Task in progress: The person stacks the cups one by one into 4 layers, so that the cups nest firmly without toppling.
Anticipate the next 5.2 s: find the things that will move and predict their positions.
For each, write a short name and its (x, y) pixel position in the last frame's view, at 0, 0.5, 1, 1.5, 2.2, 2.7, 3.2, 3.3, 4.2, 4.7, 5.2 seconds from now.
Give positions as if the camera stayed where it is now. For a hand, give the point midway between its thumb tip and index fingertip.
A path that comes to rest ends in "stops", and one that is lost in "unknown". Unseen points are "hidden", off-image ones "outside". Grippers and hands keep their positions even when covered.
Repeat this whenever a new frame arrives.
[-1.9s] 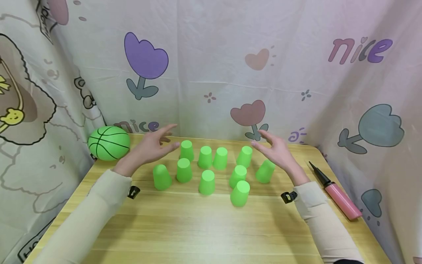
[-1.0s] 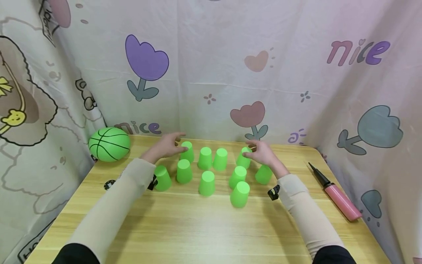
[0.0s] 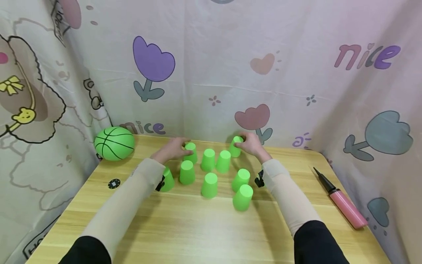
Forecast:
green plastic cup: (191, 153) (191, 153) (190, 153) (191, 149) (209, 140) (217, 142) (218, 143) stops
left hand: (187, 146) (187, 147) (187, 148) (187, 144) (206, 137) (214, 139) (216, 140) (216, 140) (213, 135) (215, 138) (215, 134)
right hand: (232, 141) (230, 139) (230, 139) (231, 135) (250, 140) (266, 159) (268, 169) stops

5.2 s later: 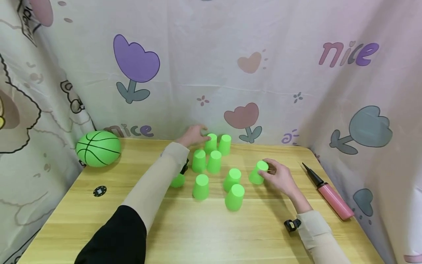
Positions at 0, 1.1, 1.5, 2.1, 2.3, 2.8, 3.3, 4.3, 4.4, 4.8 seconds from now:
green plastic cup: (258, 172) (242, 148) (238, 148) stops
green plastic cup: (178, 180) (178, 180) (175, 177) (175, 177) (175, 177) (176, 176) (176, 175) (183, 142) (185, 140) (191, 139)
left hand: (204, 134) (172, 165) (169, 172) (168, 172) (169, 172) (170, 172) (172, 170) (178, 137) (180, 136) (187, 134)
right hand: (258, 167) (240, 141) (237, 141) (236, 141) (236, 141) (236, 141) (239, 139) (239, 156) (238, 159) (235, 167)

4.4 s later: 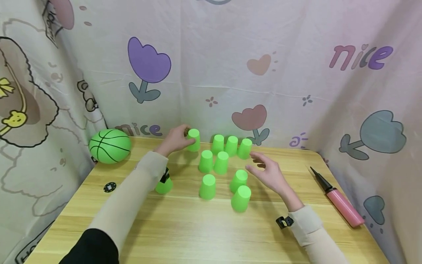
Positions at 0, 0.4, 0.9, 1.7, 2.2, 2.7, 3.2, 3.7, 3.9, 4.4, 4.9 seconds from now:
green plastic cup: (239, 180) (239, 180) (239, 180) (239, 181) (238, 181) (238, 180) (240, 164) (243, 144) (245, 139) (244, 135) (244, 133)
green plastic cup: (194, 140) (200, 139) (203, 141) (205, 143) stops
left hand: (189, 136) (195, 134) (198, 137) (201, 139) (198, 136) (193, 133) (183, 142) (168, 156) (167, 163) (162, 172) (159, 175)
right hand: (245, 160) (242, 168) (240, 173) (237, 175) (238, 176) (236, 178) (238, 161) (242, 139) (243, 133) (242, 129) (242, 127)

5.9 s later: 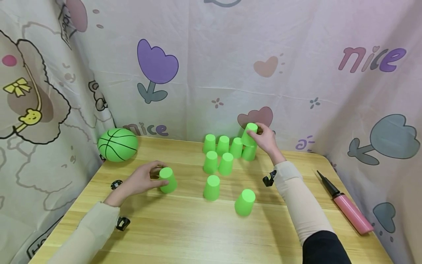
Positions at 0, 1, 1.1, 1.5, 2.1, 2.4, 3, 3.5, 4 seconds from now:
green plastic cup: (167, 180) (189, 152) (191, 149) (202, 138) (212, 130) (214, 129) (219, 130) stops
left hand: (163, 177) (185, 147) (187, 143) (199, 131) (208, 123) (212, 123) (216, 123) stops
right hand: (248, 126) (258, 139) (257, 143) (250, 160) (243, 184) (241, 193) (243, 198) stops

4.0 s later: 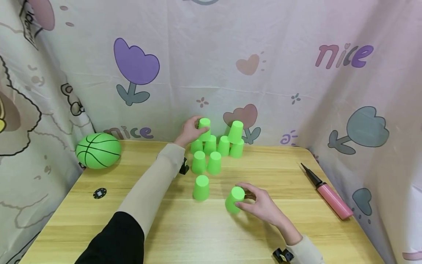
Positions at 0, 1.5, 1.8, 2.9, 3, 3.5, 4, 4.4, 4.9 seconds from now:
green plastic cup: (198, 163) (198, 163) (198, 163) (199, 163) (199, 163) (199, 164) (199, 163) (199, 163) (195, 146)
green plastic cup: (235, 199) (229, 150) (224, 141) (219, 133) (219, 133) stops
left hand: (201, 122) (188, 148) (191, 154) (196, 159) (196, 159) (197, 158) (196, 158) (196, 158) (190, 139)
right hand: (232, 197) (227, 145) (221, 134) (216, 126) (216, 125) (216, 123) (218, 122) (220, 125) (216, 150)

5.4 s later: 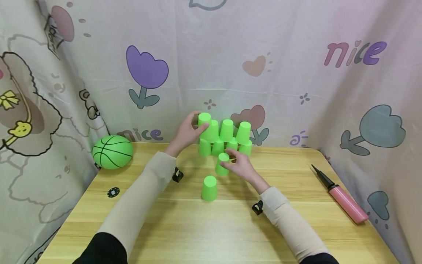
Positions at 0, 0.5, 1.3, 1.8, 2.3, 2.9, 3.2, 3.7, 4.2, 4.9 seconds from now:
green plastic cup: (206, 126) (213, 115) (221, 111) stops
green plastic cup: (222, 164) (222, 165) (223, 165) (223, 166) (224, 164) (237, 141) (241, 129) (239, 119) (237, 115) (237, 113)
left hand: (201, 119) (209, 107) (218, 102) (217, 103) (216, 103) (204, 109) (202, 123) (202, 151) (202, 170) (206, 184)
right hand: (218, 157) (219, 160) (219, 162) (219, 163) (220, 162) (235, 136) (239, 124) (237, 113) (235, 110) (235, 107)

